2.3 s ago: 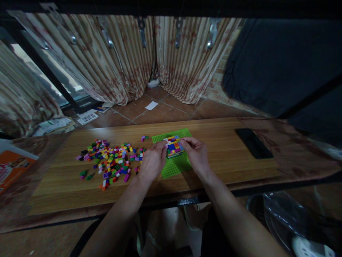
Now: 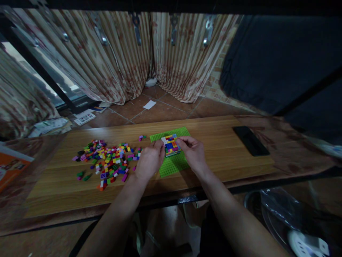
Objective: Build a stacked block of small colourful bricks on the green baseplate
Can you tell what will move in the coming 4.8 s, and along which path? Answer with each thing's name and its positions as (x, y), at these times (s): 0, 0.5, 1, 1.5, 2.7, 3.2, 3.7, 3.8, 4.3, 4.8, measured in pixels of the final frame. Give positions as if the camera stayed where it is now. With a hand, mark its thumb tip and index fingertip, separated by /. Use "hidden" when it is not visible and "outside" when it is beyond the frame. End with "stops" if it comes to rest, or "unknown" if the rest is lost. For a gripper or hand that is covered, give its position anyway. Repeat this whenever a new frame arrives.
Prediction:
left hand: (162, 148)/(164, 147) (162, 149)/(166, 149) (162, 150)/(166, 148) (167, 147)/(168, 149) (169, 147)/(168, 151) (165, 147)/(161, 152) (167, 143)/(165, 150) (168, 143)/(166, 150) (169, 143)/(164, 149) (165, 144)/(164, 149)
right hand: (177, 140)/(176, 140) (177, 140)/(176, 140) (177, 141)/(176, 141) (171, 146)/(169, 144) (168, 149)/(164, 148) (171, 146)/(167, 145) (178, 141)/(176, 140) stops

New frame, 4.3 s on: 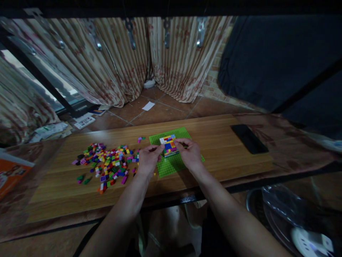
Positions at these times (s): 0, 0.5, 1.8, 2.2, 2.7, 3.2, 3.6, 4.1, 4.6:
left hand: (167, 144)/(163, 150) (164, 145)/(163, 150) (162, 148)/(162, 147) (166, 147)/(162, 148) (166, 147)/(161, 147) (150, 141)/(149, 146) (127, 142)/(127, 144) (63, 150)/(67, 150) (32, 159)/(38, 158)
right hand: (176, 143)/(173, 141) (176, 143)/(173, 142) (176, 143)/(173, 142) (176, 144)/(172, 142) (177, 145)/(173, 144) (175, 144)/(175, 141) (160, 156)/(158, 142) (146, 173)/(146, 155) (118, 169)/(130, 153)

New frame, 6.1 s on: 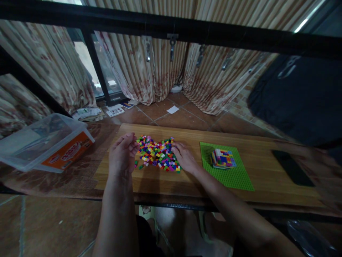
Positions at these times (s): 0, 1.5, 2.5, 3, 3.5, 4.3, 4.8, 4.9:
small red brick: hidden hidden (232, 142) (219, 147) stops
left hand: (135, 136)/(133, 136) (207, 151)/(202, 149) (214, 149)/(209, 146) (213, 151)/(209, 149) stops
right hand: (173, 148)/(170, 145) (202, 151)/(199, 149) (231, 144)/(228, 143) (221, 146)/(216, 149) (220, 147)/(215, 148) stops

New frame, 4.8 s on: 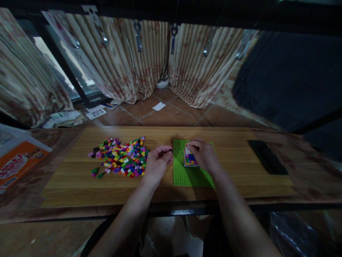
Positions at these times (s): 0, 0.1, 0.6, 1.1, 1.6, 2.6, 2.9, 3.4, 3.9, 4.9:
small black brick: (171, 151) (171, 150) (173, 149) (176, 149) (182, 148) (187, 145) (188, 145) (189, 146) stops
left hand: (174, 153)/(173, 151) (174, 153)/(174, 151) (176, 152)/(174, 148) (179, 153)/(177, 148) (181, 154)/(180, 148) (187, 157)/(183, 141) (187, 158)/(182, 141) (189, 160)/(184, 143) (151, 152)/(155, 149) (125, 158)/(128, 156)
right hand: (187, 146)/(184, 148) (188, 147)/(185, 147) (182, 151)/(178, 147) (180, 155)/(175, 151) (185, 150)/(181, 148) (191, 146)/(186, 146) (192, 146)/(186, 140) (191, 147)/(185, 140) (198, 142)/(197, 138) (194, 143)/(191, 141)

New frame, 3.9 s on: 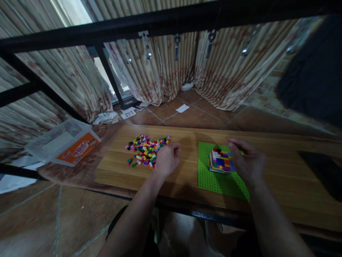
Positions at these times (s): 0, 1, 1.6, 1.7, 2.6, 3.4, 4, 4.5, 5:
small white brick: hidden hidden (207, 149) (210, 148) (206, 149) (208, 152) (209, 152) (213, 152) (215, 153)
left hand: (177, 150)/(181, 148) (154, 153)/(156, 151) (208, 155)/(205, 152) (210, 154)/(208, 151) (209, 153)/(206, 153) (210, 155)/(208, 156) (212, 156)/(209, 156) (215, 157)/(213, 157) (218, 156)/(217, 159)
right hand: (229, 144)/(227, 141) (224, 145)/(220, 142) (207, 153)/(205, 152) (210, 152)/(208, 150) (228, 148)/(222, 149) (224, 149)/(217, 151) (229, 148)/(224, 143) (215, 154)/(211, 155) (217, 153)/(214, 155)

